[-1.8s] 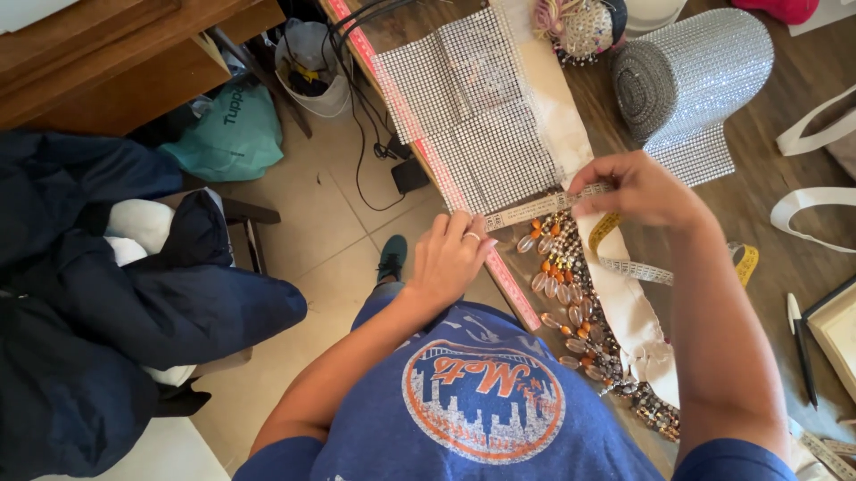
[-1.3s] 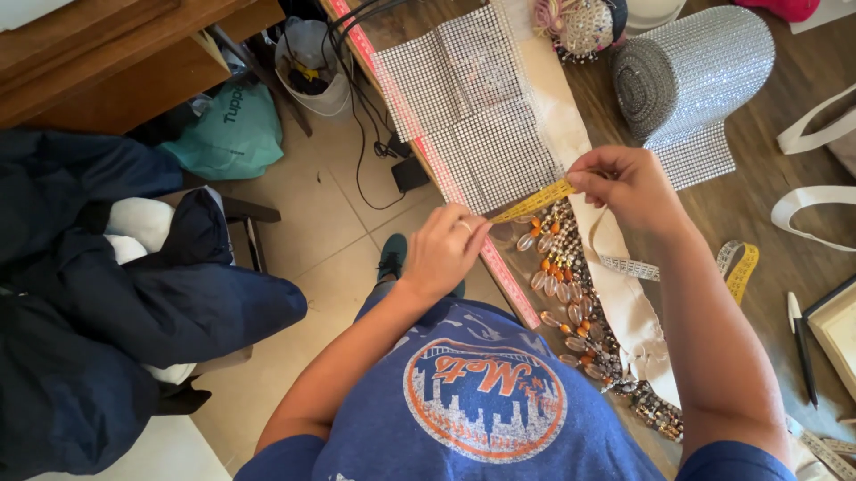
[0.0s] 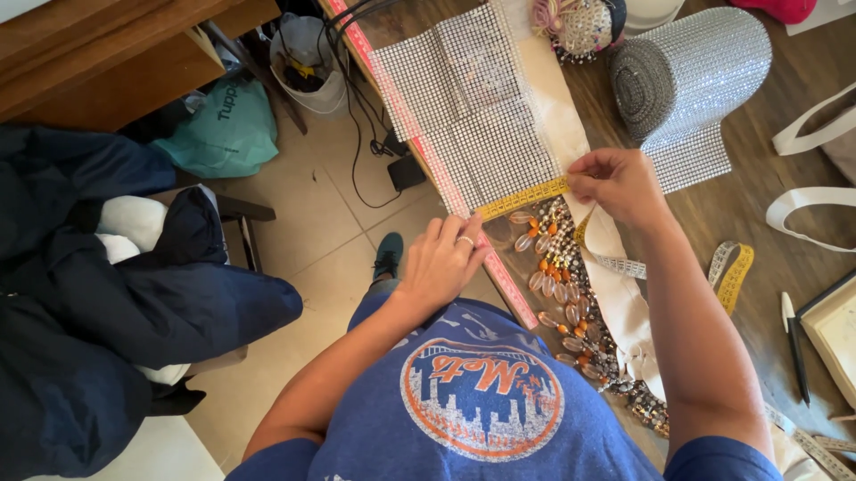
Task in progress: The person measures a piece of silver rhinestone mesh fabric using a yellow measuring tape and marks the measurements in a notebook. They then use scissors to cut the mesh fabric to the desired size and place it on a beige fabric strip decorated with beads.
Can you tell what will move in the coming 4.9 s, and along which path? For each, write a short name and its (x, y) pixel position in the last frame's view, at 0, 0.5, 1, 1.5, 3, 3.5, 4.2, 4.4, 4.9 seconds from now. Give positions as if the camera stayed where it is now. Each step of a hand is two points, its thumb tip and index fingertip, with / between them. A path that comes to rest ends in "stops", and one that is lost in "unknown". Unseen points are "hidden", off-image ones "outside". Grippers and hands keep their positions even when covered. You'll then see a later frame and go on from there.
yellow measuring tape: (548, 190) (544, 190) (546, 191) (547, 190) (675, 292) (756, 278) (796, 356) stops
roll of silver rhinestone mesh: (690, 77) (690, 77) (690, 77) (690, 77) (690, 77) (690, 77) (691, 152) (675, 100) (680, 77)
left hand: (489, 250)/(480, 216) (486, 252)/(480, 227) (490, 285)/(466, 295) (489, 268)/(484, 234) (601, 308)/(632, 255) (654, 141)/(740, 58) (684, 227)/(685, 216) (695, 172)/(693, 172) (674, 143)/(709, 130)
right hand: (568, 187)/(570, 173) (567, 185)/(570, 172) (566, 186)/(571, 173) (568, 185)/(570, 173) (677, 301)/(672, 293) (665, 200)/(686, 184) (726, 331)/(738, 312) (695, 300)/(705, 280) (727, 343)/(728, 324)

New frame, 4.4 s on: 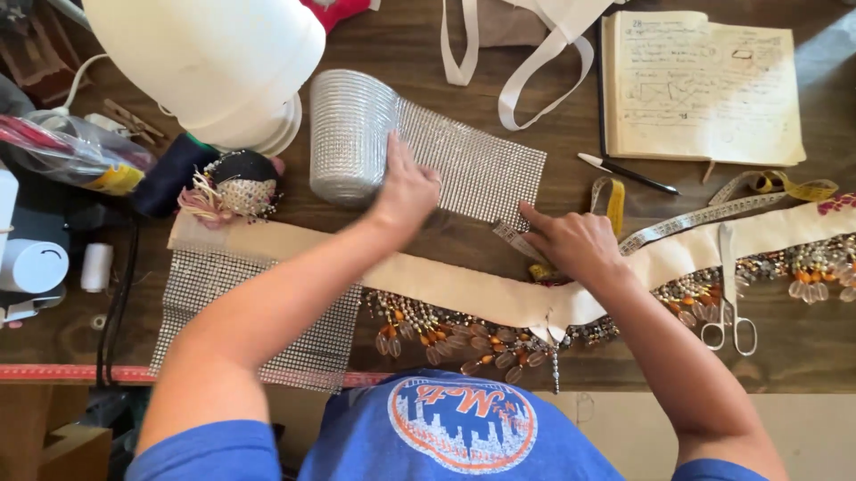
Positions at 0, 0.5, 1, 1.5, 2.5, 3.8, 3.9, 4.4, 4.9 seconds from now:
yellow measuring tape: (614, 203) (614, 203) (575, 259) (545, 221) (549, 216) (618, 229) stops
roll of silver rhinestone mesh: (356, 136) (339, 124) (330, 131) stops
metal scissors: (728, 297) (728, 297) (728, 297) (728, 297) (728, 297) (728, 297) (727, 280) (708, 317) (755, 334)
left hand: (418, 175)/(418, 173) (382, 178)/(390, 142) (569, 258)/(582, 171) (503, 227)/(502, 229) (488, 196)/(483, 192) (471, 241)/(463, 212) (484, 247)/(480, 216) (432, 229)/(441, 215) (441, 209)/(450, 201)
right hand: (525, 236)/(518, 209) (574, 238)/(564, 217) (551, 242)/(553, 210) (563, 207)/(559, 201) (572, 227)/(575, 216) (711, 281)/(730, 274) (709, 306)/(734, 290) (693, 360)/(722, 328) (738, 380)/(737, 340)

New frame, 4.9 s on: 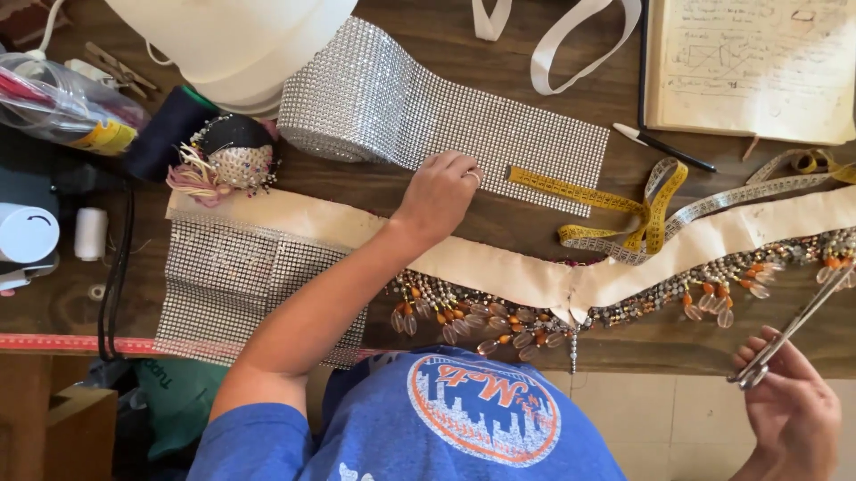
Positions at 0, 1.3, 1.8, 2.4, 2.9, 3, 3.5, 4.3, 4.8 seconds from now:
metal scissors: (789, 331) (479, 247) (487, 232) (497, 228) (510, 207) (510, 206) (521, 184) (631, 289) (777, 295)
small square of silver rhinestone mesh: hidden hidden hidden hidden hidden hidden hidden (561, 178) (578, 171)
left hand: (466, 186)/(476, 178) (487, 196)/(484, 174) (498, 191)/(495, 192) (497, 193)/(497, 193) (499, 195)/(500, 193) (497, 195)/(499, 192) (501, 195)/(500, 194) (522, 213)/(514, 161) (533, 184)/(542, 134)
right hand: (766, 376)/(766, 335) (478, 267)/(476, 281) (489, 247)/(480, 273) (488, 241)/(488, 263) (496, 216)/(496, 241) (494, 214)/(493, 240) (502, 189)/(499, 215) (607, 291)/(620, 270) (748, 328)/(769, 308)

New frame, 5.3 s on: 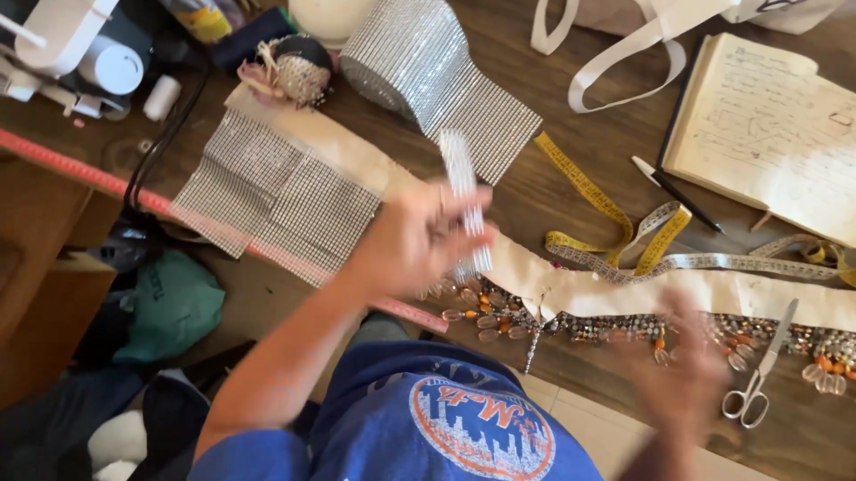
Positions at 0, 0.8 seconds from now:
small square of silver rhinestone mesh: (464, 200) (376, 278)
left hand: (489, 242)/(486, 191) (349, 272)/(342, 253)
right hand: (618, 334)/(674, 288) (423, 273)/(422, 277)

